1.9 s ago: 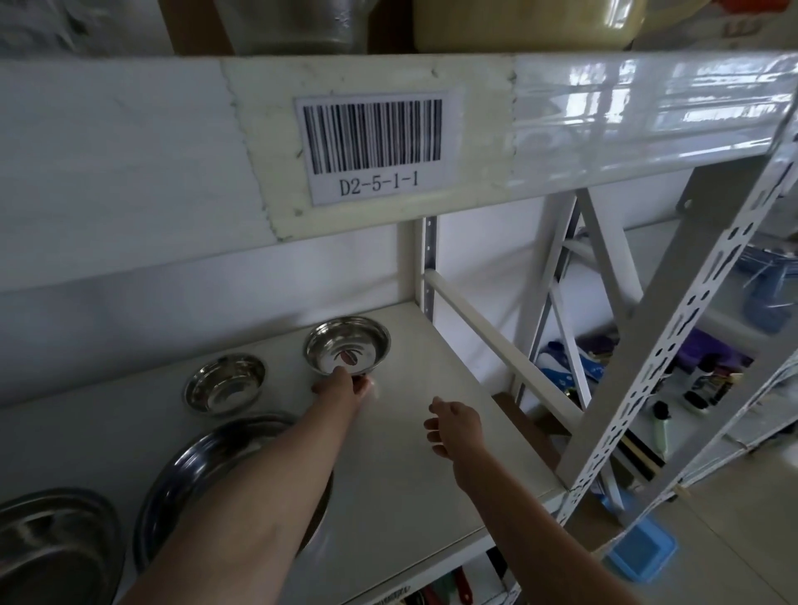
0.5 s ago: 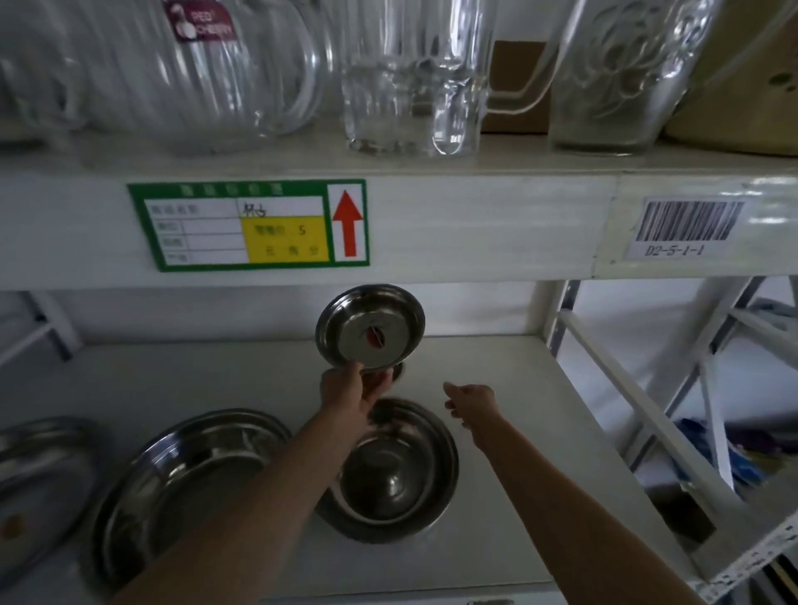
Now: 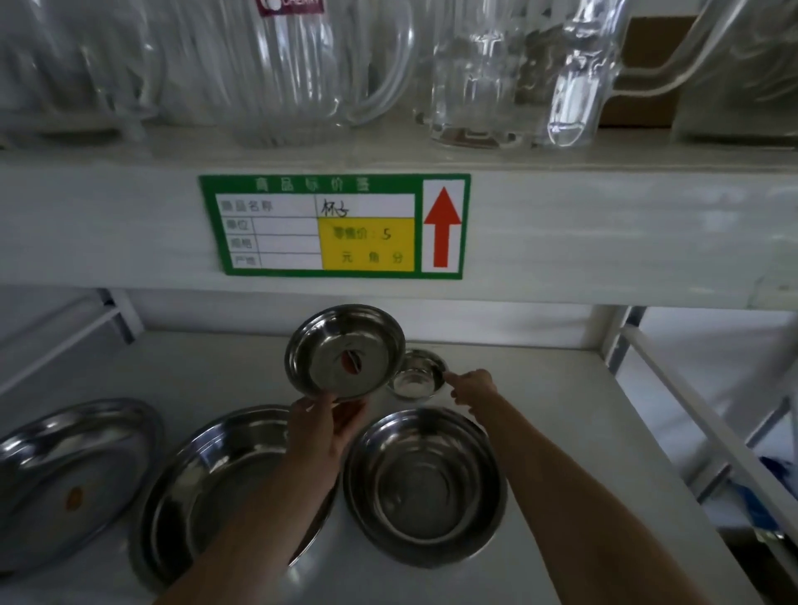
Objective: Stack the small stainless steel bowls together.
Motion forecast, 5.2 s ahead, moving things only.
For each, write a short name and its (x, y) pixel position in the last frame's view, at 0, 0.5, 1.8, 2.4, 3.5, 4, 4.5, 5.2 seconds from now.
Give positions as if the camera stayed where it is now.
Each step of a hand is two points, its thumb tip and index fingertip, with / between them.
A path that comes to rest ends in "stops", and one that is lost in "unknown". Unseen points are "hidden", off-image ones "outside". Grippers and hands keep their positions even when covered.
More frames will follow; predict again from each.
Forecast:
small steel bowl with red sticker: (345, 353) (332, 357) (441, 361) (554, 426) (573, 487) (566, 491) (560, 494) (559, 494)
smallest steel bowl: (418, 374) (416, 375) (519, 391) (627, 463) (681, 519) (679, 521) (672, 516) (661, 497)
left hand: (347, 392)/(353, 389) (321, 399)/(329, 400) (433, 398)/(440, 396) (543, 466)/(546, 456) (565, 526)/(567, 523) unknown
right hand: (442, 373)/(450, 393) (434, 384)/(442, 396) (547, 414)/(545, 417) (653, 493)/(651, 498) (750, 571)/(732, 578) (733, 577)/(733, 580) (747, 564)/(710, 581) (714, 574)/(708, 594)

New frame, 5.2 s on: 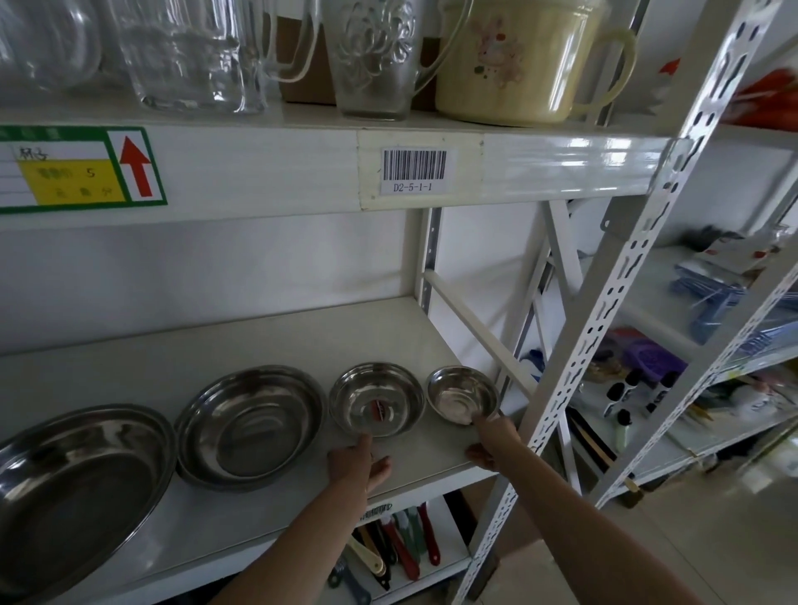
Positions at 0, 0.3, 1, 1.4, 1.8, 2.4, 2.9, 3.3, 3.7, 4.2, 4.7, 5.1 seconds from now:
large deep steel bowl: (75, 499) (75, 499) (75, 499) (75, 499) (75, 499) (75, 499) (72, 499) (72, 500) (53, 483) outside outside outside
left hand: (374, 437)/(375, 450) (378, 416)/(384, 433) (272, 382)/(288, 392) (132, 423)/(153, 432) outside/(3, 488) outside outside outside outside outside outside outside
right hand: (473, 416)/(472, 430) (470, 412)/(471, 433) (344, 352)/(356, 384) (228, 358)/(247, 391) (138, 388)/(152, 427) (144, 474)/(138, 510) (140, 486)/(125, 530) (138, 492)/(119, 514) (126, 476)/(107, 499) outside outside outside

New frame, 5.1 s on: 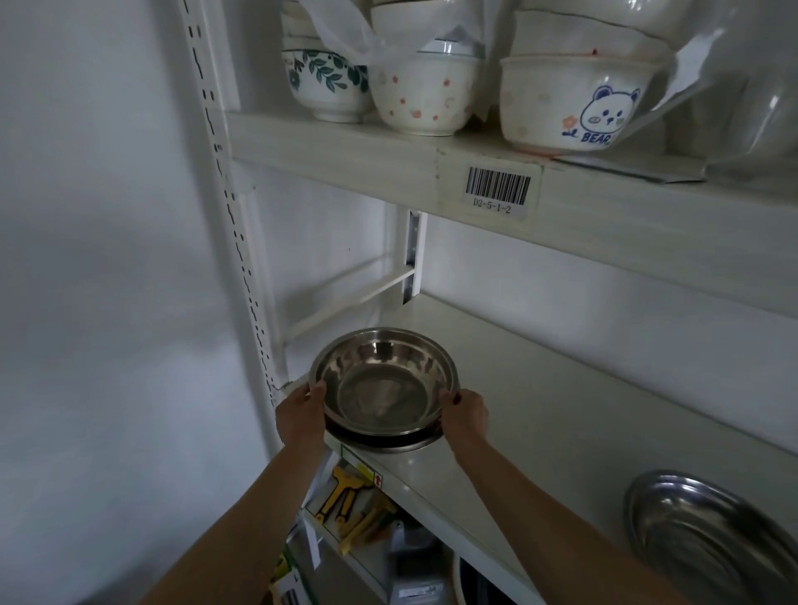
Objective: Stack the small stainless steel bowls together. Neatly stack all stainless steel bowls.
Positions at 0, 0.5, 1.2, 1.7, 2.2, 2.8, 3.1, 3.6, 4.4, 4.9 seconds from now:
large deep steel bowl: (384, 382) (384, 390) (385, 389) (386, 387) (386, 386) (424, 401) (466, 417) (513, 447) (519, 452) (523, 466)
wide steel bowl with orange sticker: (382, 405) (382, 405) (382, 405) (382, 405) (386, 390) (424, 406) (466, 422) (513, 452) (521, 458) (526, 473)
left hand: (323, 381)/(331, 386) (321, 392)/(333, 397) (326, 389)/(323, 391) (327, 386)/(310, 381) (330, 382)/(333, 395) (362, 388)/(368, 401) (402, 391)/(407, 409) (445, 404)/(449, 422) (455, 391)/(435, 388) (622, 464)/(605, 456)
right hand: (445, 391)/(444, 407) (445, 403)/(451, 409) (448, 406)/(455, 404) (443, 401)/(463, 393) (437, 390)/(441, 405) (480, 417)/(481, 433) (528, 445)/(524, 462) (577, 485)/(569, 502) (584, 494)/(569, 528) (633, 556)/(614, 588)

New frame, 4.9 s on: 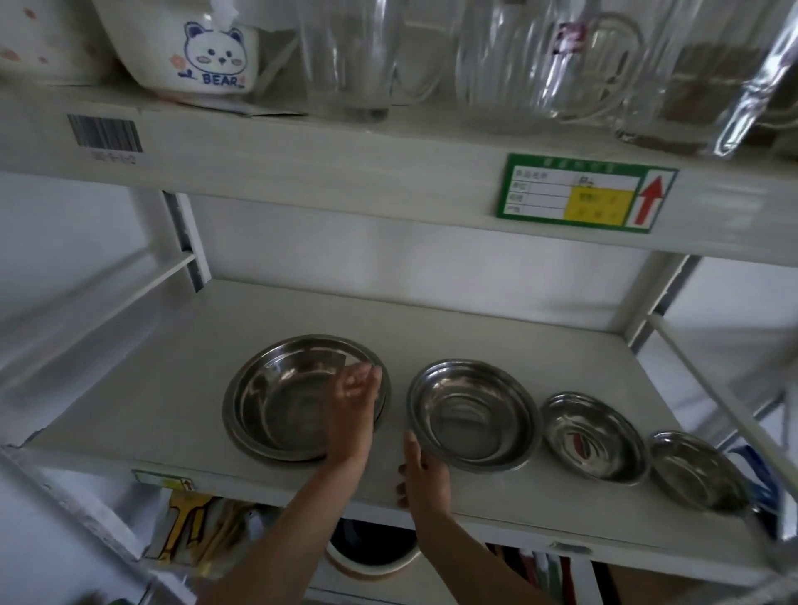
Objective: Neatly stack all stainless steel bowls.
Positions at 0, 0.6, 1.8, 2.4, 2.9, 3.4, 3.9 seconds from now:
medium steel bowl: (474, 415) (474, 415) (431, 352) (322, 366) (308, 385) (309, 389) (306, 392)
left hand: (381, 370)/(374, 369) (420, 441)/(413, 450) (382, 374)/(392, 366) (266, 388)/(276, 395) (255, 402)/(254, 410) (253, 411)/(237, 413) (252, 419)/(236, 419)
right hand: (410, 434)/(402, 464) (533, 448)/(516, 468) (491, 375)/(481, 390) (377, 375)/(373, 392) (359, 390)/(371, 397) (361, 398)/(377, 389) (370, 401)/(376, 392)

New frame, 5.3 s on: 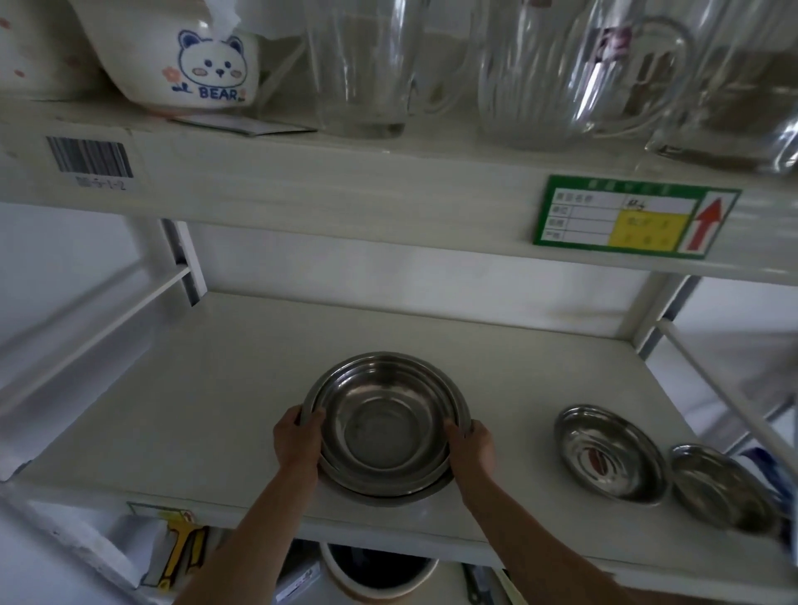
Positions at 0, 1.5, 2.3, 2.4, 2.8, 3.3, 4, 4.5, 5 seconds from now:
small steel bowl with red sticker: (611, 454) (611, 454) (611, 454) (609, 453) (598, 450) (600, 421) (477, 362) (399, 386) (401, 418)
smallest steel bowl: (723, 489) (723, 489) (723, 489) (712, 488) (716, 488) (707, 465) (586, 381) (492, 354) (433, 371)
medium steel bowl: (384, 419) (401, 429) stops
large deep steel bowl: (385, 427) (402, 432) stops
wide steel bowl with orange sticker: (385, 432) (402, 436) stops
left hand: (322, 410)/(320, 410) (521, 405)/(519, 401) (586, 464)/(553, 469) (586, 467)/(559, 470) (571, 471)/(558, 472) (576, 442)/(566, 441) (452, 388)/(459, 379) (376, 394)/(379, 397) (364, 424)/(361, 427)
right hand: (448, 420)/(449, 434) (584, 417)/(581, 428) (762, 517)/(769, 557) (747, 515)/(744, 552) (742, 523)/(738, 527) (736, 506)/(731, 501) (613, 414)/(602, 412) (521, 378)/(509, 381) (462, 381)/(455, 391)

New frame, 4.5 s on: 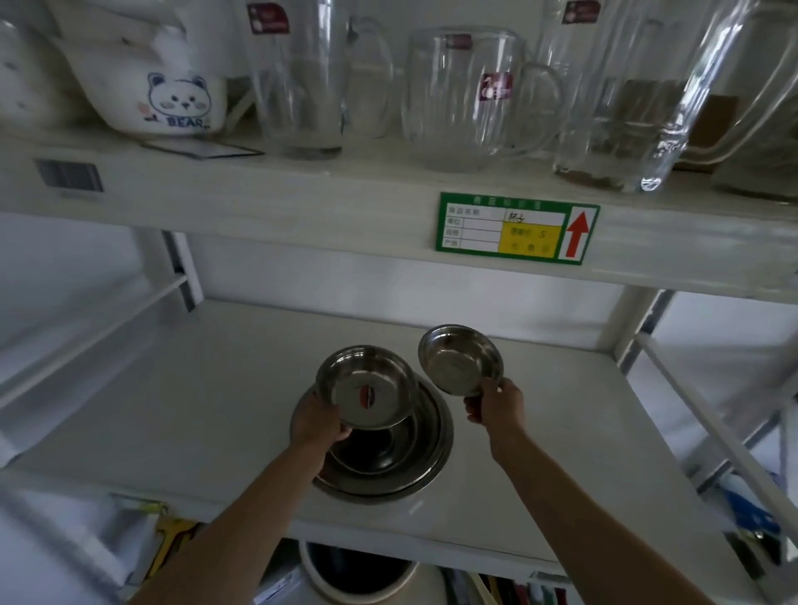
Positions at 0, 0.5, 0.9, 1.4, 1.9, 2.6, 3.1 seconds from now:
small steel bowl with red sticker: (367, 388) (371, 420) (370, 428) (370, 421) stops
smallest steel bowl: (460, 361) (405, 375) (378, 404) (370, 418) stops
left hand: (346, 396)/(347, 398) (336, 425)/(334, 428) (333, 415)/(325, 416) (308, 406)/(307, 403) (336, 408)/(293, 386) (336, 415)/(296, 397) (335, 415)/(295, 397)
right hand: (487, 384)/(476, 386) (431, 386)/(425, 395) (407, 408)/(403, 421) (403, 421)/(402, 428) (415, 402)/(425, 394) (409, 412)/(444, 392) (408, 411)/(444, 391)

